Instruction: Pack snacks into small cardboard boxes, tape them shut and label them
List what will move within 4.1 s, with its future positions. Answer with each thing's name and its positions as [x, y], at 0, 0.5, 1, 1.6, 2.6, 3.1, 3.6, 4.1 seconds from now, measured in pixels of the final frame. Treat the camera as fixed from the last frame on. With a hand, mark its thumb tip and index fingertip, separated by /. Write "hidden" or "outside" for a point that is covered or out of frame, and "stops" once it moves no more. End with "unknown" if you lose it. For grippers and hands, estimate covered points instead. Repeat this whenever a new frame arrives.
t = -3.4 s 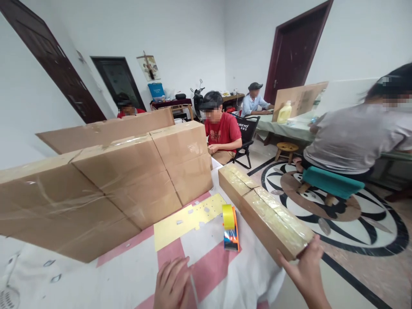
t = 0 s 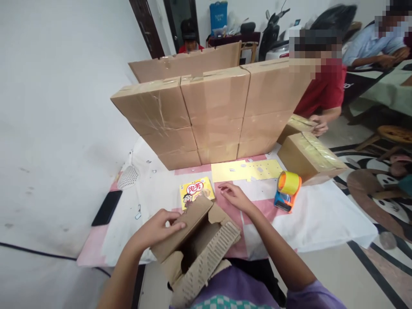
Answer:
small cardboard box with torn corrugated flaps: [196, 247] [195, 218] [197, 211] [205, 229] [198, 221] [195, 217] [195, 212] [196, 211]
yellow snack box: [196, 191] [204, 176] [250, 169] [196, 213] [190, 204] [188, 211] [187, 203] [189, 208]
left hand: [185, 222]/[182, 228] [190, 194]/[188, 201] [187, 225]/[187, 212] [188, 243]/[196, 223] [185, 236]/[179, 222] [168, 212]/[172, 210] [168, 207]/[169, 193] [169, 209]/[170, 194]
right hand: [222, 192]/[217, 187] [209, 187]/[210, 166] [265, 189]/[252, 166] [222, 228]/[208, 205] [209, 209]/[202, 192] [204, 215]/[194, 201] [201, 206]/[195, 192] [205, 210]/[206, 207]

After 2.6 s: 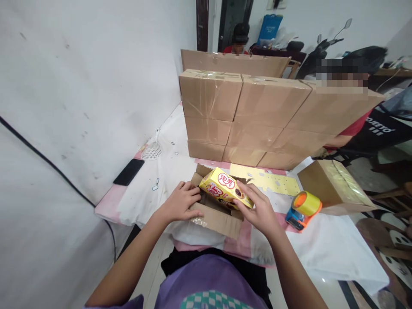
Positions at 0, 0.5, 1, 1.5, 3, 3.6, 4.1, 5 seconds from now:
small cardboard box with torn corrugated flaps: [218, 209] [216, 204] [214, 200] [216, 199] [224, 197] [225, 199] [229, 198] [221, 200]
yellow snack box: [225, 189] [214, 196] [212, 189] [214, 194] [228, 192] [228, 192] [228, 192] hidden
left hand: [206, 217]/[198, 204] [193, 191]/[195, 191] [192, 188]/[194, 176] [193, 189]/[196, 177] [213, 192]/[212, 186] [190, 227]/[197, 194] unknown
right hand: [237, 200]/[236, 183] [226, 205]/[219, 190] [223, 197]/[219, 182] [227, 201]/[226, 199] [249, 211]/[249, 196] [247, 195]/[252, 180] [253, 197]/[255, 183] [307, 209]/[301, 207]

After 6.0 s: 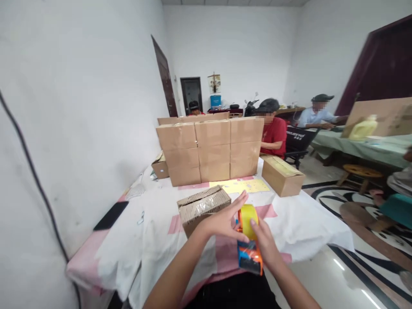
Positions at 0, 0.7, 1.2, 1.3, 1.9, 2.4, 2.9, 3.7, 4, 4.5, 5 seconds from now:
orange and blue tape dispenser with yellow roll: [248, 238] [264, 227] [248, 222] [250, 218] [262, 210] [280, 268] [258, 195] [252, 193] stops
left hand: [250, 248]/[246, 195] [195, 211]/[202, 199] [244, 232]/[247, 237] [246, 232]/[249, 239] [248, 246]/[250, 249] [225, 252]/[225, 259] [196, 214]/[193, 208] [201, 227]/[198, 211] [195, 210]/[191, 195] [201, 210]/[202, 202] [201, 211]/[202, 201]
right hand: [251, 218]/[242, 219] [274, 210]/[263, 213] [260, 210]/[246, 219] [262, 207]/[248, 216] [286, 195]/[269, 194] [297, 236]/[292, 278] [256, 183]/[257, 188] [206, 205]/[206, 210] [208, 187]/[212, 190] [201, 192]/[203, 192] [216, 210]/[215, 183]

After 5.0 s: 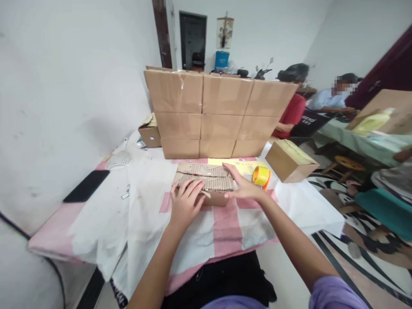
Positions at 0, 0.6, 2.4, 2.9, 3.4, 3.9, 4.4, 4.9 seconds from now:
small cardboard box with torn corrugated flaps: [205, 184] [278, 190] [292, 165] stops
small cardboard box with glossy taped flaps: [150, 132] [150, 132] hidden hidden [199, 194] [209, 187] [216, 179] [217, 178]
left hand: [204, 194]/[205, 183] [196, 208]/[192, 195] unknown
right hand: [223, 195]/[223, 163] [310, 228]/[357, 204] [239, 220]/[235, 214] [234, 215]/[232, 203] [221, 211]/[226, 173] [222, 201]/[232, 174] [225, 190]/[230, 169] [231, 178]/[223, 170]

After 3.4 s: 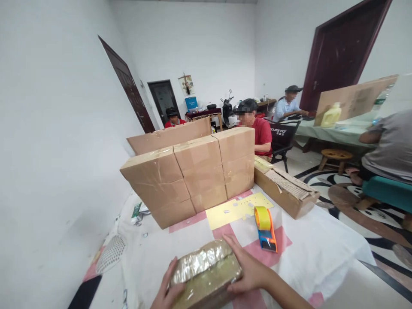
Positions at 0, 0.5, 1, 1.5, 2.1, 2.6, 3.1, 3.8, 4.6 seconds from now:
small cardboard box with glossy taped flaps: [205, 273] [213, 257] [217, 243] [218, 241] [225, 243] [231, 251] [223, 251] [211, 245] [211, 245]
small green and white carton: [136, 210] [136, 210] [136, 210] [136, 210] [136, 210] [134, 211] [161, 222] [220, 246] hidden
right hand: [232, 301]/[224, 235] [230, 284]/[230, 236] [229, 261]/[227, 229] [229, 250]/[219, 241] [248, 238]/[239, 233] unknown

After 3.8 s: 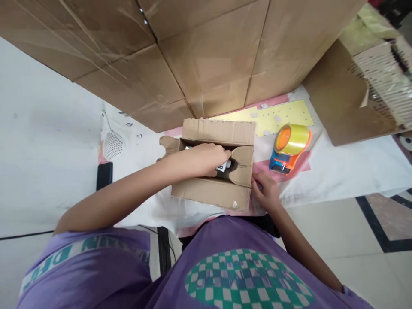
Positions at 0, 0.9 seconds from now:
left hand: [214, 169]/[225, 164] [225, 170]/[225, 156]

